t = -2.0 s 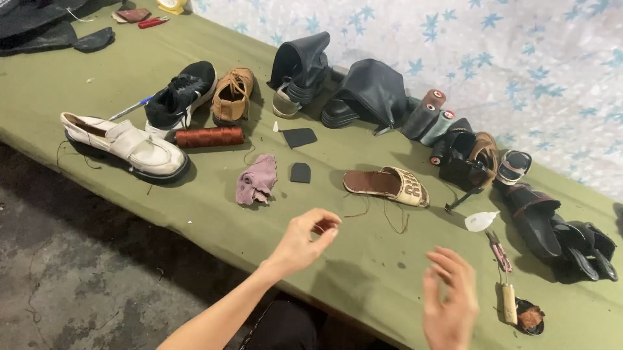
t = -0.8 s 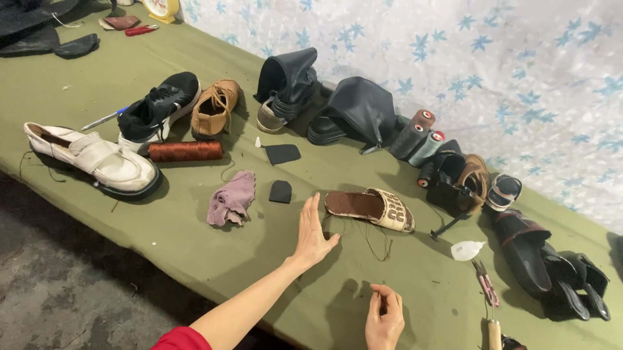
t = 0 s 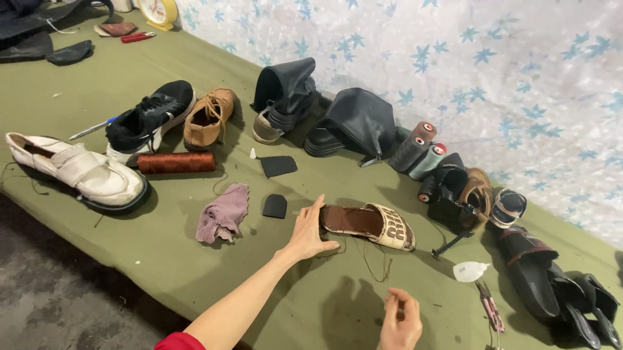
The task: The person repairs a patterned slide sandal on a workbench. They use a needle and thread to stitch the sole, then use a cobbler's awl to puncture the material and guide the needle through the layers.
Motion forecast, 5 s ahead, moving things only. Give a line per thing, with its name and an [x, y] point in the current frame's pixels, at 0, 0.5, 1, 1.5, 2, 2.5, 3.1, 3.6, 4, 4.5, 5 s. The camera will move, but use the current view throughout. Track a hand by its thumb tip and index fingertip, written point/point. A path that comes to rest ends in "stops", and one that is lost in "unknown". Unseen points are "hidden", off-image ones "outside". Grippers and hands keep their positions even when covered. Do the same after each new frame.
patterned slide sandal: [367, 224] [367, 224] [366, 223] [363, 227] [361, 224] [344, 205] [348, 217] [346, 212] [348, 212] [349, 212] [351, 207]
brown stitching thread: [371, 262] [371, 262] [371, 262] [375, 265] [372, 263] [368, 252] [368, 252] [368, 252] [358, 238] [358, 235] [372, 253]
left hand: [337, 246]/[321, 196] [337, 243]/[324, 199] [342, 242]/[333, 213] [343, 245]/[327, 220] [327, 223]/[332, 217] [319, 225]/[307, 205] [341, 254]/[321, 229] [333, 246]/[317, 218] [330, 247]/[315, 219] [336, 246]/[319, 214] [339, 230]/[340, 233]
right hand: [394, 298]/[390, 291] [401, 292]/[396, 286] [400, 292]/[394, 285] [391, 291]/[385, 284] [391, 292]/[384, 284] [391, 293]/[384, 285] [390, 294]/[384, 285] [388, 293]/[383, 284] [354, 246]/[358, 239] [358, 239]/[357, 241] [377, 274]/[373, 274]

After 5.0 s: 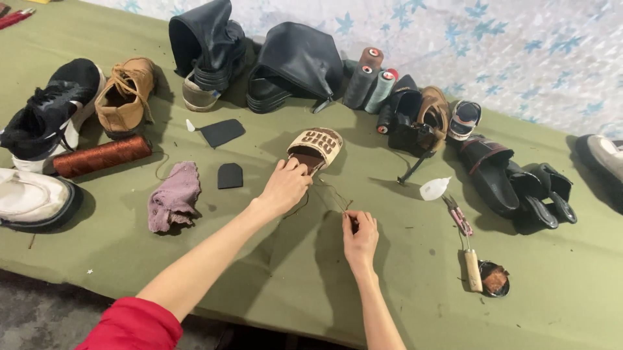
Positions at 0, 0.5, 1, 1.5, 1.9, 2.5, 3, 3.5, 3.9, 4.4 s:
patterned slide sandal: [311, 157] [306, 164] [306, 164] [307, 161] [306, 160] [328, 147] [338, 162] [346, 208] [337, 217] [341, 220]
brown stitching thread: [336, 197] [339, 198] [335, 198] [334, 204] [333, 204] [346, 264] stops
left hand: [305, 184]/[306, 186] [262, 152]/[263, 148] [182, 126]/[163, 109] [303, 195]/[266, 181] [304, 186]/[270, 179] [293, 183]/[280, 170] [305, 195]/[291, 176] [312, 217]/[315, 192] [307, 223]/[316, 202] [308, 182]/[318, 174]
right hand: [349, 216]/[345, 217] [355, 215]/[346, 218] [364, 214]/[353, 221] [365, 213]/[351, 222] [363, 209]/[350, 217] [315, 196]/[323, 174] [325, 202]/[329, 181] [368, 280]/[356, 270] [344, 212]/[351, 188] [342, 200]/[344, 184]

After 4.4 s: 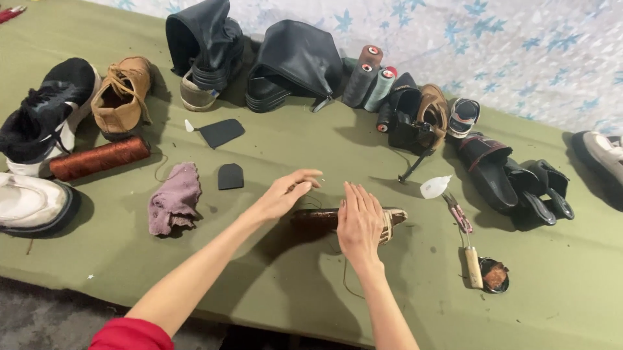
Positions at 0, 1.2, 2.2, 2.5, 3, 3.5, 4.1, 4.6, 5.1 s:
brown stitching thread: [346, 275] [331, 192] [328, 192] [330, 192] [330, 189] [340, 189] [344, 190] [343, 273] [343, 273]
left hand: [309, 184]/[320, 176] [340, 170]/[331, 180] [320, 214]/[315, 209] [320, 215]/[320, 215] [316, 226]/[318, 226] [317, 213]/[317, 212] [317, 207]/[318, 206] [320, 211]/[319, 207] [314, 207]/[316, 205]
right hand: [344, 202]/[346, 185] [326, 202]/[326, 199] [331, 195]/[330, 198] [332, 196]/[331, 197] [342, 195]/[338, 196] [342, 194]/[340, 196] [346, 196]/[342, 199] [333, 184]/[331, 170] [324, 219]/[332, 210]

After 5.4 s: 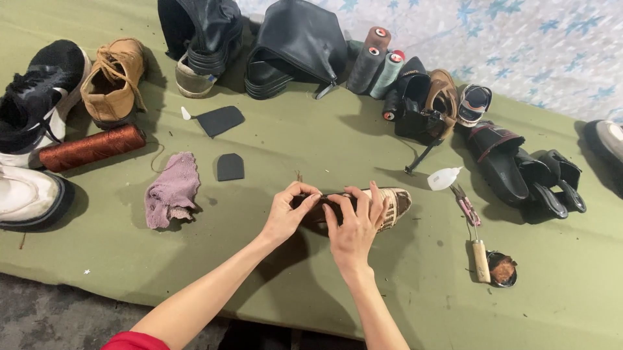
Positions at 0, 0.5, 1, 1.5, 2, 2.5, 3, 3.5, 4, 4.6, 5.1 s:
brown stitching thread: hidden hidden hidden [349, 258] [348, 262] [349, 268] [351, 270] [352, 268] [353, 267] [355, 270] [352, 273]
right hand: [324, 206]/[332, 201] [333, 209]/[337, 209] [335, 205]/[338, 206] [350, 215]/[350, 216] [338, 214]/[335, 210] [327, 205]/[330, 206] [330, 202]/[330, 201] [344, 207]/[340, 205] [324, 212]/[326, 209] [329, 207]/[333, 205] [330, 205]/[331, 204]

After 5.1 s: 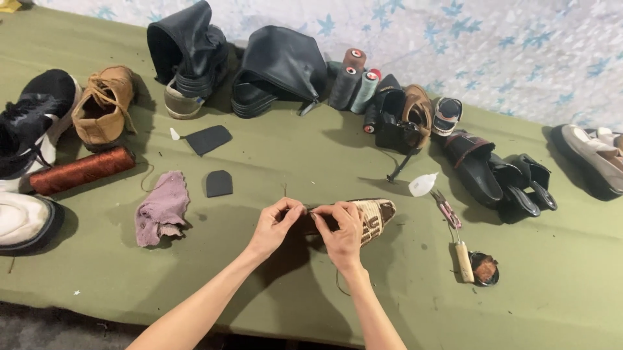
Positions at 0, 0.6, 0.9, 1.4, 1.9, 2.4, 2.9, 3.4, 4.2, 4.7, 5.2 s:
brown stitching thread: [338, 278] [338, 281] [338, 282] [338, 280] [339, 280] [339, 279] [300, 235] [316, 227] [311, 207] stops
left hand: [299, 207]/[304, 212] [308, 215]/[313, 213] [311, 217]/[312, 216] [298, 205]/[299, 213] [286, 210]/[289, 216] [304, 204]/[306, 208] [305, 226]/[305, 230] [312, 221]/[314, 224] [308, 199]/[306, 212] [308, 204]/[295, 210] [308, 197]/[301, 206]
right hand: [315, 214]/[315, 213] [316, 217]/[316, 217] [316, 218]/[316, 218] [315, 220]/[316, 218] [312, 230]/[317, 207] [306, 220]/[317, 214] [323, 227]/[313, 214] [324, 218]/[318, 221] stops

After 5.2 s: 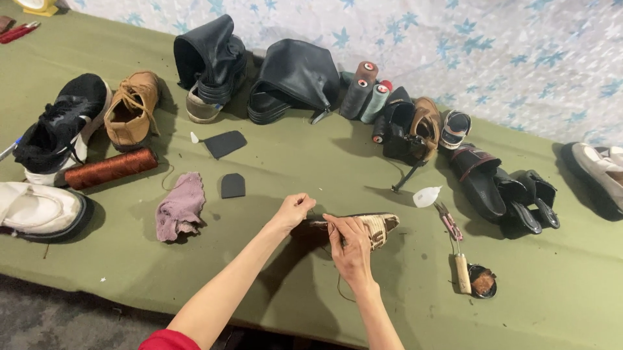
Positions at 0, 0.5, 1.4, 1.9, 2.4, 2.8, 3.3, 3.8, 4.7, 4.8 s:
brown stitching thread: [316, 210] [314, 210] [311, 202] [310, 199] [314, 200] [324, 201] [306, 219] [319, 221] [316, 244] [315, 244]
left hand: [314, 201]/[308, 210] [312, 192]/[311, 198] [307, 172]/[302, 176] [310, 164]/[298, 169] [329, 164]/[311, 170] [341, 170]/[323, 175] [314, 208]/[300, 231] [322, 211]/[317, 219] [311, 204]/[309, 215] [310, 203]/[308, 216]
right hand: [332, 225]/[322, 218] [333, 229]/[324, 221] [334, 230]/[324, 224] [331, 230]/[325, 223] [332, 227]/[326, 220] [336, 226]/[330, 224] [336, 227]/[329, 225] [335, 232]/[329, 228] [314, 264]/[310, 262] [313, 263]/[309, 263]

